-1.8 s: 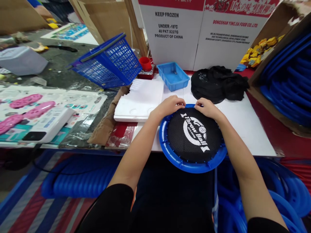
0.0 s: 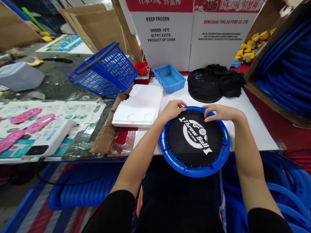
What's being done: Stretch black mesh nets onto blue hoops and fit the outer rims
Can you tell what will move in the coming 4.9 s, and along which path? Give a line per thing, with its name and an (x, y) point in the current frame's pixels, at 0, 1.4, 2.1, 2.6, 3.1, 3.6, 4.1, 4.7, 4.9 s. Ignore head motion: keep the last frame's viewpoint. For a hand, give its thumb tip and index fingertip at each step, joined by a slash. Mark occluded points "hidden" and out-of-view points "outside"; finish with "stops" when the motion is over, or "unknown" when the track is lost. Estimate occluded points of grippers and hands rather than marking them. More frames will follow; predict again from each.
blue hoop with black Throw Ball mesh: (195, 140) (193, 148) (194, 148) (193, 147) (193, 148) (191, 147) (194, 148) (191, 127) (192, 129)
left hand: (186, 109)/(187, 107) (191, 115)/(191, 117) (188, 114)/(190, 116) (192, 114)/(192, 116) (191, 112)/(190, 114) (192, 113)/(194, 113) (205, 131)/(210, 121) (203, 135)/(205, 118) (204, 136)/(205, 118)
right hand: (205, 121)/(206, 120) (196, 115)/(197, 117) (198, 115)/(197, 116) (198, 116)/(195, 117) (192, 114)/(193, 116) (192, 113)/(192, 113) (251, 83)/(249, 77) outside outside

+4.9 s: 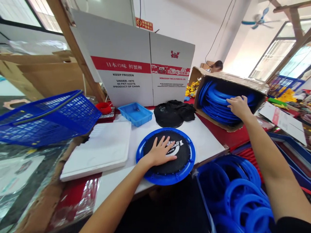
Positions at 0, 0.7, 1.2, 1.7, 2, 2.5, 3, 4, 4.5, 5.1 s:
blue hoop with black Throw Ball mesh: (166, 155) (168, 153) (168, 153) (167, 154) (168, 154) (167, 159) (166, 160) (169, 173) stops
blue plastic outer rim: (229, 95) (202, 110) (192, 125) (191, 132) (190, 134) (191, 130) (174, 147) (172, 166) (168, 166) (167, 169)
left hand: (177, 157)/(175, 142) (178, 157)/(175, 141) (179, 138)/(174, 132) (180, 137)/(176, 132) (182, 140)/(179, 135) (184, 148)/(180, 139) (163, 195)/(163, 187) (173, 190)/(169, 167) (172, 194)/(171, 177) (169, 193)/(172, 176)
right hand: (230, 104)/(227, 102) (212, 129)/(205, 125) (204, 141)/(201, 130) (201, 147)/(197, 137) (199, 149)/(195, 139) (203, 149)/(199, 138) (187, 169)/(180, 164) (203, 189)/(196, 174) (202, 193)/(194, 181) (202, 196)/(192, 185)

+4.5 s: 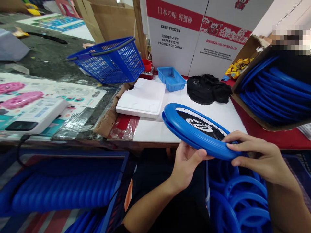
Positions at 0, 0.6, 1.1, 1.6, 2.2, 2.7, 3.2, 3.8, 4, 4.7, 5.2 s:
blue hoop with black Throw Ball mesh: (199, 131) (199, 133) (190, 135) (189, 136) (188, 137) (188, 138) (188, 136) (190, 137) (189, 137) (198, 164) (195, 168)
blue plastic outer rim: (202, 127) (200, 130) (190, 135) (189, 136) (188, 137) (188, 138) (188, 136) (190, 137) (189, 137) (198, 161) (195, 165)
left hand: (204, 149)/(201, 138) (201, 147)/(201, 138) (186, 153)/(181, 156) (183, 159)/(177, 151) (182, 157)/(174, 147) (182, 158)/(174, 148) (180, 157)/(173, 147) (181, 156)/(174, 146) (180, 156)/(173, 147) (168, 169)/(172, 165) (165, 170)/(173, 166)
right hand: (231, 163)/(229, 149) (228, 166)/(224, 151) (198, 169)/(191, 166) (206, 162)/(206, 156) (210, 158)/(207, 153) (210, 158)/(210, 151) (211, 155)/(211, 149) (217, 146)/(214, 145) (217, 146)/(214, 145) (222, 171)/(221, 151) (218, 178)/(213, 162)

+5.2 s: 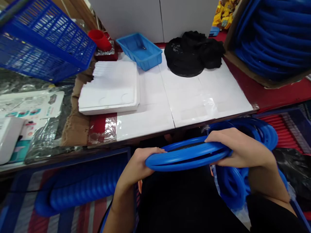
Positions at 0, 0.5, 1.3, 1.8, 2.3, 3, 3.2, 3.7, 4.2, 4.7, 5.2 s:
blue hoop with black Throw Ball mesh: (188, 155) (190, 160) (187, 159) (183, 157) (185, 154) (196, 155) (195, 156) (192, 158) (188, 152) (192, 156) (187, 155)
blue plastic outer rim: (188, 151) (189, 157) (187, 156) (183, 155) (185, 152) (196, 152) (195, 153) (192, 156) (188, 149) (191, 153) (187, 153)
left hand: (159, 162)/(166, 156) (160, 164)/(168, 161) (159, 163)/(166, 161) (162, 163)/(171, 160) (164, 168)/(167, 153) (184, 174)/(187, 151) (181, 175)/(185, 152) (175, 171)/(179, 153) (164, 167)/(166, 147) (179, 174)/(185, 151) (177, 167)/(185, 152)
right hand: (212, 162)/(204, 147) (218, 169)/(210, 161) (211, 166)/(204, 154) (193, 170)/(190, 158) (210, 159)/(198, 146) (216, 163)/(207, 147) (215, 167)/(207, 150) (211, 172)/(204, 155) (212, 155)/(203, 139) (207, 171)/(198, 149) (199, 167)/(194, 154)

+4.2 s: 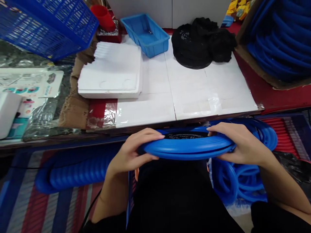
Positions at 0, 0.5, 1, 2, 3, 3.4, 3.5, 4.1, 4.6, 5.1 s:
blue hoop with black Throw Ball mesh: (189, 144) (191, 148) (187, 147) (194, 150) (190, 147) (189, 148) (186, 146) (189, 147) (186, 146) (178, 135)
blue plastic outer rim: (189, 141) (191, 146) (187, 146) (194, 148) (190, 145) (189, 145) (186, 144) (189, 145) (186, 144) (178, 130)
left hand: (162, 157)/(166, 137) (176, 165)/(185, 143) (176, 158)/(185, 144) (187, 163)/(193, 145) (181, 160)/(186, 142) (184, 157)/(188, 143) (182, 156)/(186, 142) (178, 161)/(185, 142) (179, 155)/(185, 141) (147, 144)/(147, 125)
right hand: (212, 150)/(205, 133) (205, 165)/(199, 142) (198, 160)/(194, 147) (202, 163)/(195, 145) (198, 159)/(193, 140) (192, 156)/(190, 143) (190, 155)/(188, 141) (199, 157)/(194, 140) (190, 154)/(188, 140) (208, 134)/(206, 117)

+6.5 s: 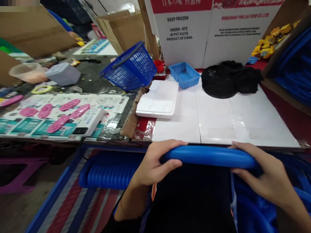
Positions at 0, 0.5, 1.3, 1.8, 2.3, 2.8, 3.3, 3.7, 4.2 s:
blue hoop with black Throw Ball mesh: (208, 157) (204, 145) (241, 125) (224, 137) (230, 132) (224, 179) (201, 169) (203, 171) (208, 172)
blue plastic outer rim: (208, 154) (204, 145) (241, 125) (224, 134) (231, 128) (224, 170) (201, 166) (203, 169) (208, 169)
left hand: (181, 162)/(184, 144) (162, 126)/(166, 118) (217, 162)/(223, 138) (193, 153)/(206, 137) (209, 147)/(212, 114) (225, 165)/(227, 137) (207, 177)/(210, 158) (205, 180)/(210, 159) (202, 177)/(205, 160)
right hand: (232, 166)/(232, 144) (241, 129)/(237, 123) (275, 145)/(301, 125) (251, 150)/(275, 135) (247, 147)/(254, 116) (232, 163)/(223, 144) (213, 167)/(202, 160) (212, 173)/(202, 165) (216, 176)/(212, 164)

